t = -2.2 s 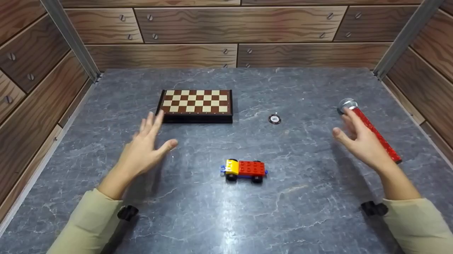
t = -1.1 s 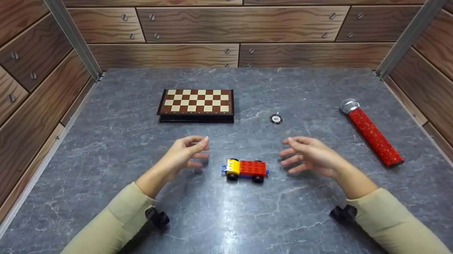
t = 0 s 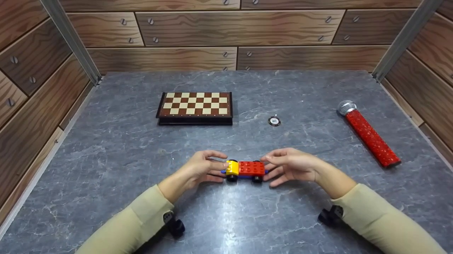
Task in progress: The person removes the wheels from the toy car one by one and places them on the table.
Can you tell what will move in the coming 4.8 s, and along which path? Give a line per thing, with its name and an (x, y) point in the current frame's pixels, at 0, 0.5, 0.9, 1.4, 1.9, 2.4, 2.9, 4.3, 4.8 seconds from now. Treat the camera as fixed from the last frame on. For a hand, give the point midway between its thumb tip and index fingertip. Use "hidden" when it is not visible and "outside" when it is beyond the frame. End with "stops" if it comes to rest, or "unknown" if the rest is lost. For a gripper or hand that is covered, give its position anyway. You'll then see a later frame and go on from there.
red and yellow toy car: (245, 169) (245, 164) (243, 156) (241, 144) (238, 140) (238, 144) (238, 157) stops
black toy wheel: (232, 160) (233, 154) (232, 145) (231, 132) (229, 125) (233, 129) (243, 140) (250, 146) (252, 146)
black toy wheel: (257, 162) (257, 156) (255, 150) (253, 139) (251, 138) (251, 147) (250, 166) (251, 173) (251, 173)
black toy wheel: (257, 179) (257, 173) (253, 167) (249, 155) (242, 152) (239, 159) (232, 171) stops
left hand: (235, 164) (235, 160) (233, 151) (232, 139) (229, 131) (231, 132) (238, 137) (248, 149) (248, 148)
right hand: (269, 163) (266, 160) (262, 155) (262, 144) (260, 143) (259, 144) (253, 141) (254, 145) (257, 147)

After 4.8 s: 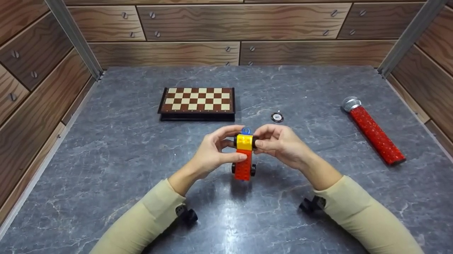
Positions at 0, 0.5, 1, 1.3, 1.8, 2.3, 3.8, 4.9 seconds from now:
red and yellow toy car: (243, 155) (245, 155) (237, 150) (235, 150) (226, 146) (219, 145) (211, 144) (223, 142)
black toy wheel: (255, 142) (256, 140) (258, 139) (234, 168) (234, 168) (234, 168) (275, 144) (280, 144)
black toy wheel: (253, 169) (257, 168) (248, 162) (246, 161) (238, 157) (231, 156) (223, 155) (235, 155)
black toy wheel: (234, 168) (236, 168) (229, 163) (227, 164) (219, 160) (212, 159) (205, 159) (215, 156)
left hand: (251, 145) (249, 141) (243, 137) (240, 136) (230, 133) (222, 132) (215, 132) (227, 129)
right hand: (260, 144) (261, 143) (268, 149) (272, 151) (262, 149) (247, 160) (278, 148) (278, 143)

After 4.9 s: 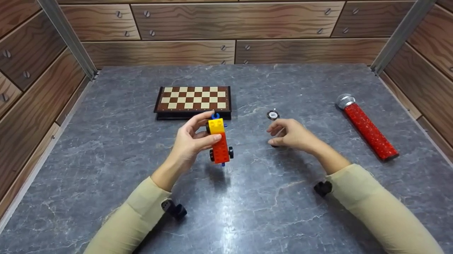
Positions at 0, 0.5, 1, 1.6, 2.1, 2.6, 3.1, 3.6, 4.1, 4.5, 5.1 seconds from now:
black toy wheel: (231, 152) (236, 150) (238, 149) (238, 149) (240, 150) (240, 148) (241, 148) (240, 147) (240, 149) (238, 150) (251, 137)
right hand: (274, 141) (259, 143) (247, 149) (242, 152) (243, 153) (245, 152) (246, 152) (244, 151) (244, 154) (241, 157) (255, 142)

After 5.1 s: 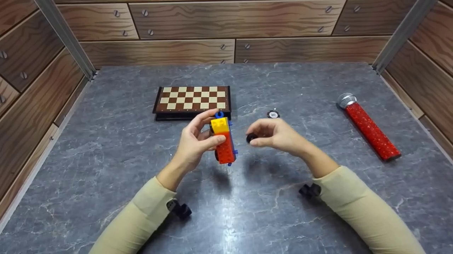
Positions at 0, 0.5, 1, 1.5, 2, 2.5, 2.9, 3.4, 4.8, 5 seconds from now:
red and yellow toy car: (224, 141) (224, 141) (224, 141) (225, 141) (224, 139) (224, 139) (225, 137) (225, 132) (237, 131) (240, 130)
black toy wheel: (251, 138) (279, 128) (291, 135) (291, 140) (291, 141) (291, 141) (291, 141) (291, 141) hidden hidden
black toy wheel: (217, 155) (217, 155) (217, 156) (218, 155) (218, 152) (218, 153) (219, 151) (220, 147) (244, 142) (250, 140)
right hand: (255, 143) (281, 131) (293, 138) (295, 142) (294, 138) (274, 138) (260, 143) (246, 149) (259, 135) (263, 131)

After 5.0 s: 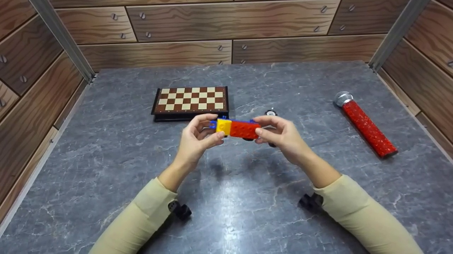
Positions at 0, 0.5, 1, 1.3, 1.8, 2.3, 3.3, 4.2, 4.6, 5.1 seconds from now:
red and yellow toy car: (238, 129) (240, 132) (240, 142) (239, 147) (237, 150) (236, 148) (237, 150) (236, 150) (235, 151) (233, 153)
black toy wheel: (248, 139) (255, 138) (257, 142) (255, 142) (253, 142) (250, 142) stops
left hand: (227, 129) (230, 136) (237, 143) (240, 145) (242, 149) (240, 146) (243, 141) stops
right hand: (260, 130) (262, 127) (259, 131) (255, 136) (250, 137) (256, 136) (253, 138) (252, 140) (252, 144) (252, 148)

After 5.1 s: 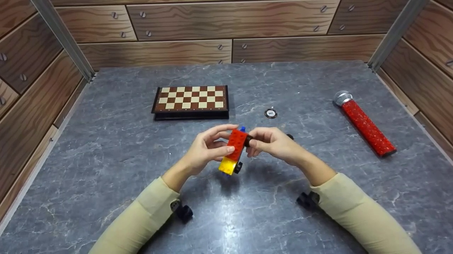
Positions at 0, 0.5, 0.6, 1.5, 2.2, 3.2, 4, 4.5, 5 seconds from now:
right hand: (252, 146) (255, 141) (256, 139) (254, 138) (255, 139) (253, 138) stops

